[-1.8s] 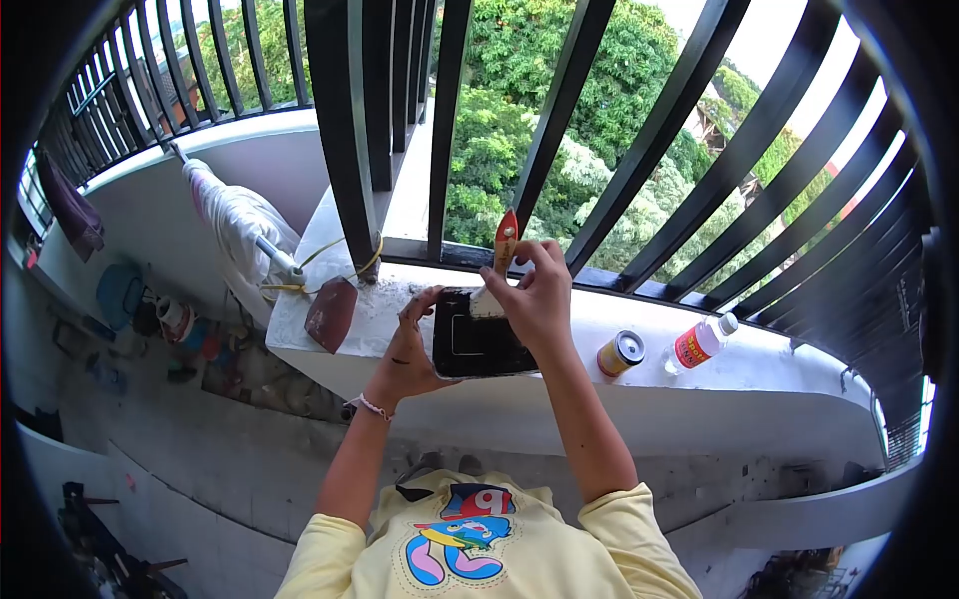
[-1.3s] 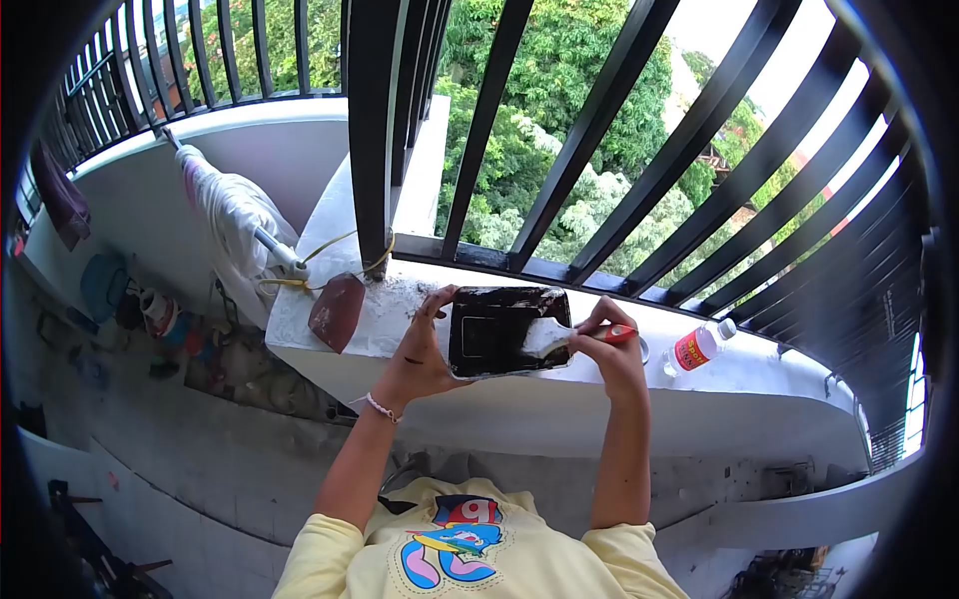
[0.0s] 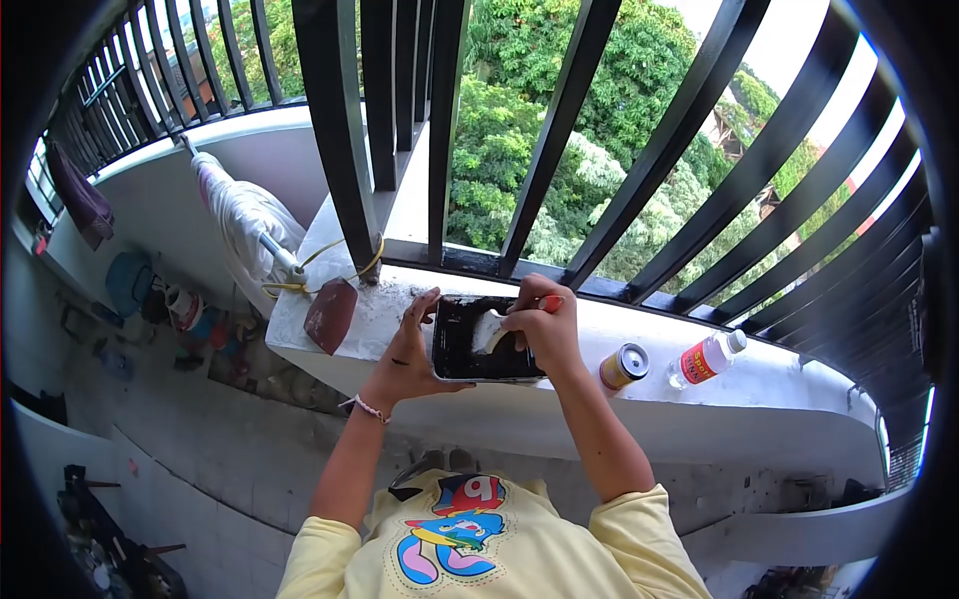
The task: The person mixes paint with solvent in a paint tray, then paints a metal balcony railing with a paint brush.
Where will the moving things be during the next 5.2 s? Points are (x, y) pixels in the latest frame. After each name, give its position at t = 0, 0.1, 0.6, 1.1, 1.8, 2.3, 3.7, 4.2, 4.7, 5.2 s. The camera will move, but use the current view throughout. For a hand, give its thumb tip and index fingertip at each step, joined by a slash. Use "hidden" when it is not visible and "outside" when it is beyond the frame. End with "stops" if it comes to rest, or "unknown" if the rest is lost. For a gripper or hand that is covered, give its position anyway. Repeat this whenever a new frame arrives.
paint brush with red-tipped handle: (506, 322) (503, 328) (497, 327) (491, 328) (523, 323) (510, 336) (532, 315) (518, 306) (500, 309) (469, 333)
black rectangular paint tray: (485, 338) (487, 338) (482, 341) (477, 342) (485, 341) (484, 341) (473, 339) (465, 341) (458, 338) (466, 340)
right hand: (505, 321)/(522, 317) (502, 324)/(520, 319) (494, 312)/(502, 320) (489, 307)/(501, 319) (525, 300)/(538, 304) (509, 313)/(523, 315) (520, 316)/(537, 306) (503, 306)/(500, 294) (477, 306)/(485, 289) (469, 318)/(492, 317)

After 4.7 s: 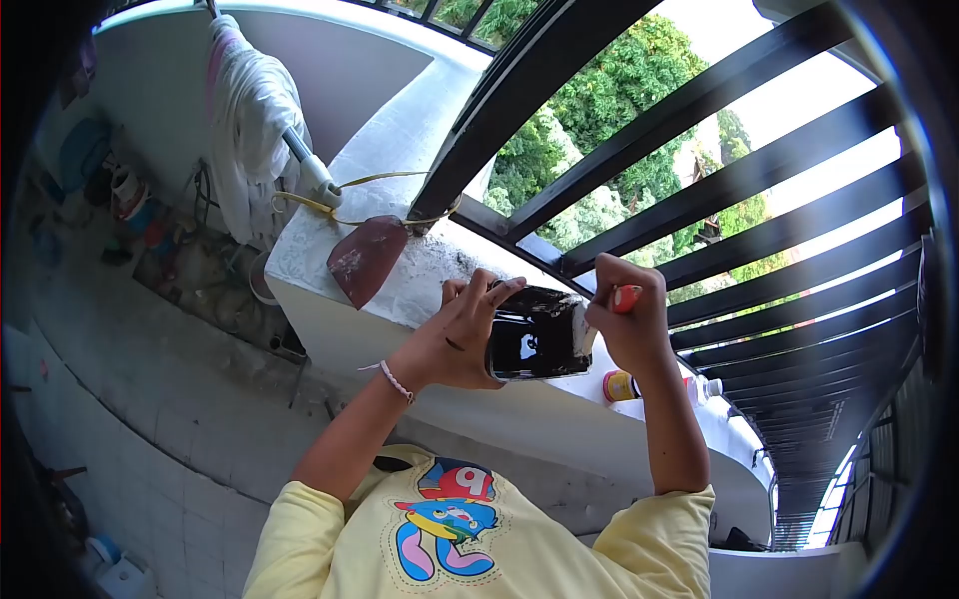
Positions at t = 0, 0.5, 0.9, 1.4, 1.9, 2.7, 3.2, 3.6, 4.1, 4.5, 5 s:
paint brush with red-tipped handle: (596, 319) (557, 329) (569, 328) (612, 351) (599, 323) (583, 331) (577, 330) (575, 332) (626, 383) (624, 397) (619, 389)
black rectangular paint tray: (536, 332) (526, 334) (525, 336) (531, 330) (531, 333) (534, 331) (533, 329) (540, 332) (542, 331) (541, 343) (549, 355)
left hand: (508, 382)/(524, 276) (507, 379)/(513, 265) (494, 379)/(501, 271) (515, 378)/(499, 258) (499, 372)/(502, 263) (508, 374)/(513, 260) (512, 376)/(518, 264) (515, 380)/(531, 271) (520, 377)/(516, 266) (517, 390)/(521, 291) (525, 393)/(544, 305)
right hand: (590, 314)/(612, 302) (573, 320)/(590, 325) (585, 316)/(598, 319) (606, 357)/(629, 356) (594, 350)/(612, 344) (581, 375)/(587, 363) (565, 374)/(569, 365) (560, 374)/(564, 365) (622, 385)/(642, 388) (619, 409)/(640, 405) (621, 392)/(634, 382)

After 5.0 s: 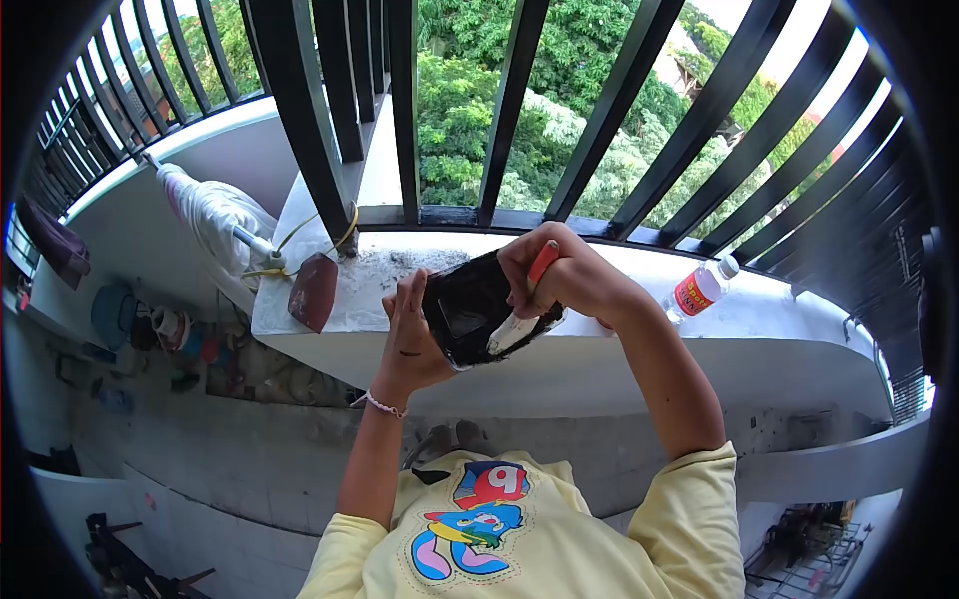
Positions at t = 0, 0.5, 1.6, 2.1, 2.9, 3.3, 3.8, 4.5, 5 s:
paint brush with red-tipped handle: (523, 313) (539, 263) (551, 262) (547, 263) (444, 64) (417, 23) (409, 13) outside hidden
black rectangular paint tray: (485, 307) (474, 285) stops
left hand: (482, 352)/(420, 264) (467, 346)/(381, 250) (449, 327)/(373, 247) (409, 304)/(349, 249) (296, 330)/(269, 306) (300, 351)/(273, 322) (309, 341)/(283, 312) (305, 347)/(266, 316) (303, 364)/(238, 331)
right hand: (531, 315)/(538, 299) (539, 282)/(563, 278) (558, 294)/(585, 300) (554, 296)/(583, 299) (441, 82)/(469, 94) (404, 34)/(443, 39) (401, 20)/(437, 26) outside unknown

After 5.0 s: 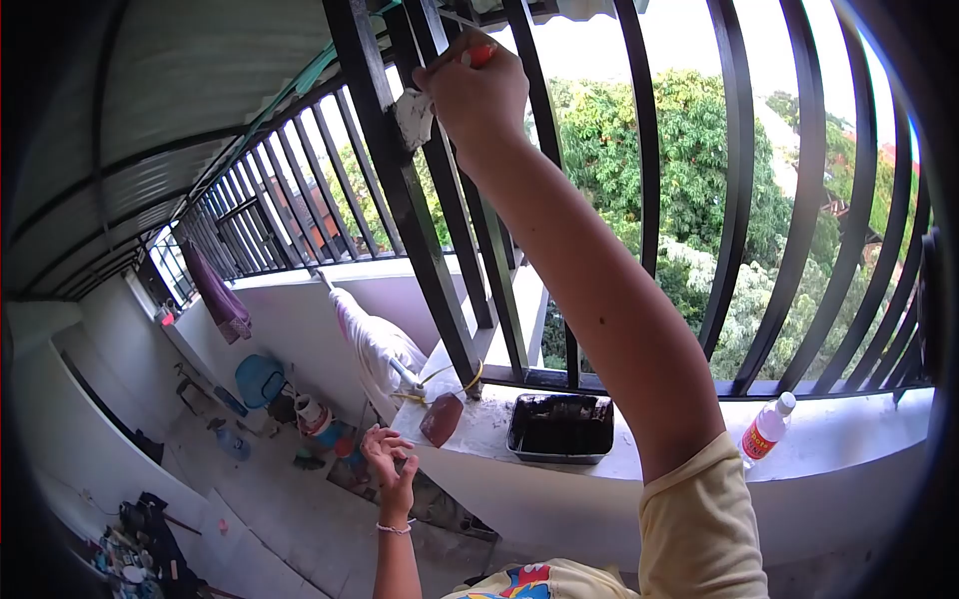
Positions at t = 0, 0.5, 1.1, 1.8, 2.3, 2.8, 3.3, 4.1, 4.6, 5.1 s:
paint brush with red-tipped handle: (426, 105) (425, 160) (401, 59) outside outside outside (388, 47) (410, 65) (409, 124) (475, 290)
left hand: (415, 457)/(378, 424) (421, 470)/(380, 434) (431, 475)/(384, 442) (408, 463)/(366, 432) (429, 446)/(398, 412) (422, 460)/(398, 430) (425, 466)/(407, 439) (425, 459)/(414, 436) (431, 462)/(421, 440) (440, 464)/(431, 443)
right hand: (420, 77)/(436, 75) (430, 170)/(446, 166) (410, 48)/(405, 41) outside outside outside (393, 32)/(407, 29) (416, 47)/(448, 53) (411, 131)/(429, 133) (479, 297)/(501, 308)

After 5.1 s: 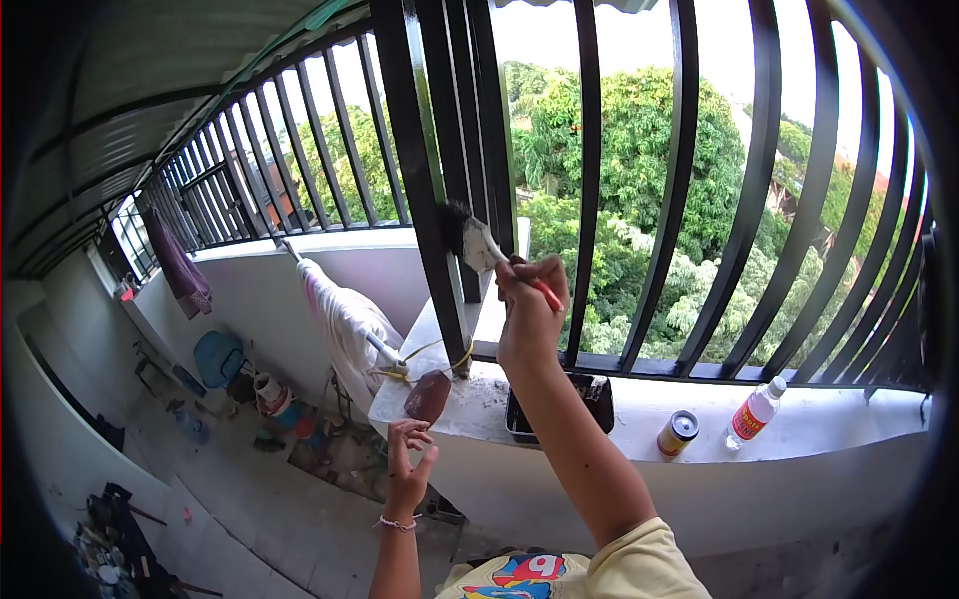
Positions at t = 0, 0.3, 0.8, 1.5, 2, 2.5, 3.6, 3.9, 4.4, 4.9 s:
paint brush with red-tipped handle: (494, 256) (495, 313) (495, 316) (502, 323) (510, 318) (516, 334) (474, 353) (467, 338) (469, 348) (467, 335)
left hand: (434, 449)/(425, 426) (438, 452)/(431, 430) (441, 452)/(434, 431) (450, 454)/(445, 434) (451, 451)/(448, 432) (454, 406)/(451, 385) (432, 383)/(442, 359) (437, 381)/(441, 363) (427, 383)/(428, 377) (424, 383)/(425, 379)
right hand: (499, 264)/(523, 277) (499, 313)/(522, 324) (498, 326)/(521, 335) (508, 329)/(528, 335) (522, 323)/(541, 331) (520, 342)/(539, 349) (495, 367)/(485, 362) (489, 346)/(478, 342) (480, 348)/(469, 353) (485, 337)/(475, 345)

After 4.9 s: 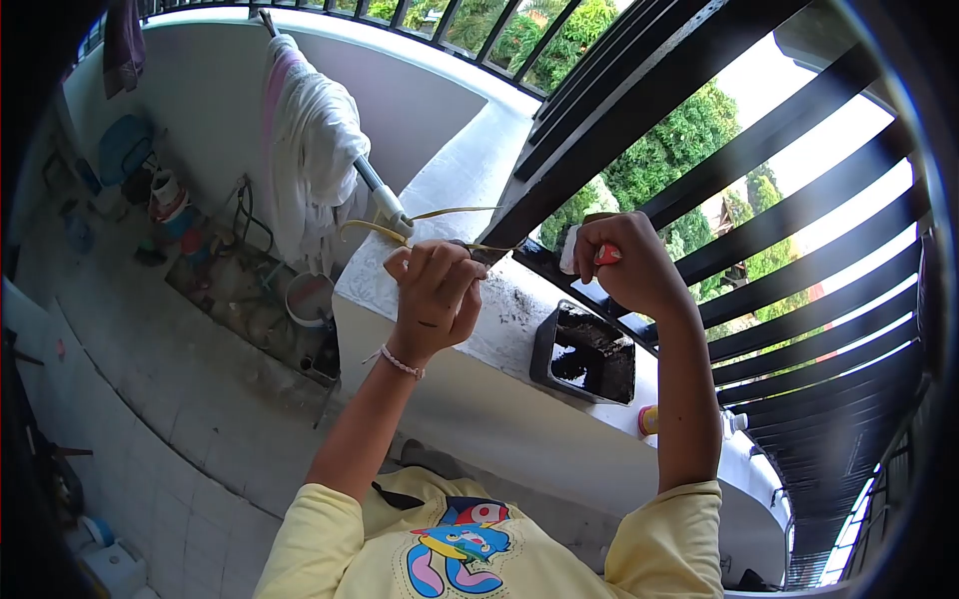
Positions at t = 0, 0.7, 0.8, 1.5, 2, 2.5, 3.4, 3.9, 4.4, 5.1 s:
paint brush with red-tipped handle: (584, 252) (600, 260) (581, 270) (522, 312) (591, 305) (563, 293) (559, 304) (653, 252) (599, 285) (687, 240)
left hand: (473, 280)/(480, 278) (478, 281)/(483, 278) (477, 281)/(483, 278) (479, 284)/(484, 279) (468, 282)/(473, 276) (457, 275)/(460, 264) (450, 260)/(456, 255) (456, 260)/(461, 258) stops
right hand: (609, 268)/(594, 272) (615, 290)/(607, 287) (593, 315)/(593, 313) (514, 381)/(512, 360) (595, 347)/(592, 338) (583, 355)/(567, 339) (559, 363)/(577, 378) (643, 322)/(664, 331) (596, 350)/(608, 347) (689, 294)/(702, 295)

